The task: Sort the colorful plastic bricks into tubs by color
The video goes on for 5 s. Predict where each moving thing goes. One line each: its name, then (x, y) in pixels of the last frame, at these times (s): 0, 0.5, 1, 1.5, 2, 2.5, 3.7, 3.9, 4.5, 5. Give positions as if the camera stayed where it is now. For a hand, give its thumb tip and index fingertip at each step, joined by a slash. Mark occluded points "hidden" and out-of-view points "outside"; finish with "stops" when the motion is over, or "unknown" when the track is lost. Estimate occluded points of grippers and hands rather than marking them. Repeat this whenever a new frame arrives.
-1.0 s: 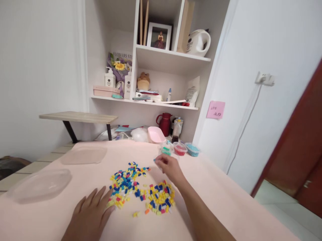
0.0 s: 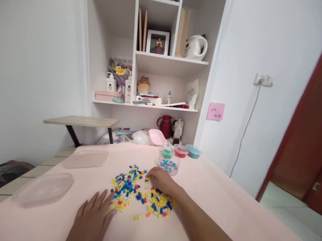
right hand: (152, 178)/(146, 178) (149, 179)/(143, 175) (156, 178)/(148, 172) (156, 180)/(152, 178) (177, 154)/(175, 150) (154, 177)/(145, 177) (178, 153)/(175, 149) (171, 157)/(166, 155) (142, 194)/(134, 184) (135, 202)/(128, 195)

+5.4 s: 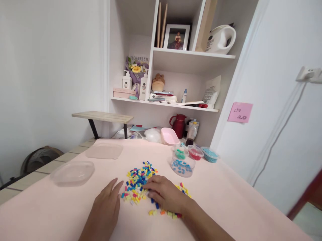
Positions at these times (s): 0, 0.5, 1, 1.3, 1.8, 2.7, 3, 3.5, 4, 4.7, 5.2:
bunch of mixed-color bricks: hidden hidden hidden hidden hidden hidden hidden (147, 209) (147, 209) (140, 212) (146, 210)
left hand: (117, 196)/(122, 184) (112, 205)/(132, 192) (111, 207)/(130, 189) (114, 207)/(133, 193) (118, 198)/(128, 187) (117, 205)/(132, 192) (114, 205)/(131, 194) (116, 206)/(133, 192) (119, 209)/(135, 204) (114, 201)/(125, 194) (115, 201)/(126, 195)
right hand: (151, 195)/(143, 191) (144, 212)/(137, 194) (144, 215)/(137, 202) (156, 184)/(148, 183) (157, 186)/(151, 188) (150, 198)/(140, 191) (147, 205)/(137, 196) (150, 195)/(144, 197) (151, 199)/(144, 196) (135, 240)/(127, 207) (144, 224)/(140, 207)

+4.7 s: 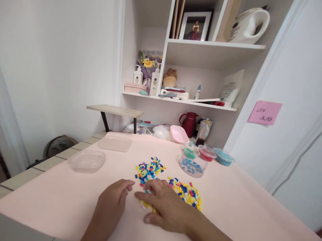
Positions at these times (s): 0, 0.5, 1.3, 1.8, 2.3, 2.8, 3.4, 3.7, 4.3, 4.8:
bunch of mixed-color bricks: (149, 204) (155, 202) (172, 200) hidden hidden hidden hidden hidden hidden hidden
left hand: (124, 190)/(134, 184) (125, 190)/(135, 186) (127, 191)/(136, 190) (133, 197)/(147, 196) (132, 196)/(145, 194) (132, 196)/(143, 195) (132, 195)/(142, 192) (131, 195)/(141, 191) (129, 199)/(148, 192) (141, 191)/(152, 185)
right hand: (143, 229)/(136, 197) (152, 216)/(149, 199) (168, 192)/(169, 196) (161, 193)/(151, 189) (171, 180)/(162, 181) (170, 183)/(161, 183) (166, 206)/(168, 201) (175, 199)/(171, 193) (172, 176)/(163, 172) (176, 173)/(168, 169)

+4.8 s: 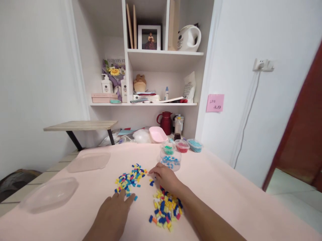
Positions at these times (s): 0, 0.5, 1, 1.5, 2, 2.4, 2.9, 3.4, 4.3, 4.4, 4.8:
light blue brick: (135, 198) (135, 198) (141, 200) (151, 176) hidden hidden hidden hidden hidden hidden hidden
light blue brick: (138, 185) (138, 185) (138, 185) (138, 185) (138, 185) (138, 185) (141, 190) (144, 190) hidden hidden hidden
light blue brick: hidden hidden hidden hidden hidden hidden hidden hidden (127, 196) (128, 196) (138, 195)
left hand: (121, 208)/(134, 196) (132, 200)/(141, 194) (114, 186)/(118, 181) (111, 185)/(116, 179) (113, 185)/(116, 179) (119, 185)/(122, 181) (118, 185)/(122, 180) (118, 184)/(122, 179) (108, 186)/(112, 180) (107, 188)/(110, 181) (107, 188)/(109, 182)
right hand: (156, 175)/(149, 174) (159, 177)/(153, 181) (143, 200)/(141, 197) (152, 177)/(151, 176) (174, 151)/(171, 148) (155, 169)/(151, 170) (147, 187)/(140, 190) (147, 192)/(141, 192) (144, 187)/(136, 189) (137, 198)/(126, 197) (144, 191)/(136, 195)

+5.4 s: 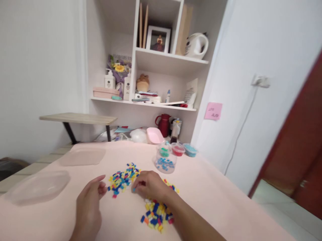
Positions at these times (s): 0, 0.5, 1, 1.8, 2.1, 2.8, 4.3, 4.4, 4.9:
light blue brick: (116, 193) (116, 193) (116, 193) (116, 193) (129, 202) hidden hidden hidden hidden
left hand: (104, 181)/(104, 177) (104, 182)/(106, 177) (117, 183)/(121, 180) (108, 183)/(114, 178) (109, 183)/(114, 178) (108, 182)/(113, 177) (116, 195)/(132, 186) (117, 194)/(133, 188) (119, 190)/(131, 192)
right hand: (140, 187)/(135, 188) (166, 156)/(162, 149) (136, 186)/(126, 182) (131, 196)/(126, 197) (132, 197)/(125, 197) (171, 151)/(169, 149) (145, 182)/(137, 182) (144, 184)/(138, 186) (141, 185)/(133, 182)

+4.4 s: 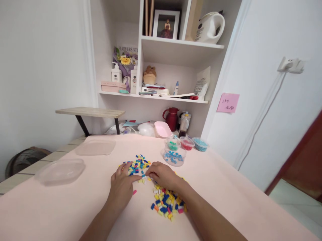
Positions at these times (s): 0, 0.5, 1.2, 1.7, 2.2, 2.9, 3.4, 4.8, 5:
light blue brick: hidden hidden hidden (149, 172) (153, 164) hidden hidden hidden hidden
left hand: (126, 183)/(141, 178) (127, 179)/(139, 182) (125, 174)/(134, 177) (125, 174)/(132, 177) (124, 172)/(131, 175) (127, 171)/(133, 174) (124, 171)/(131, 174) (118, 171)/(126, 171) (120, 174)/(127, 176)
right hand: (152, 175)/(146, 177) (149, 175)/(141, 172) (150, 174)/(143, 174) (153, 175)/(146, 170) (156, 166)/(151, 163) (166, 151)/(162, 149) (148, 175)/(143, 174) (179, 146)/(176, 145) (166, 153)/(161, 152)

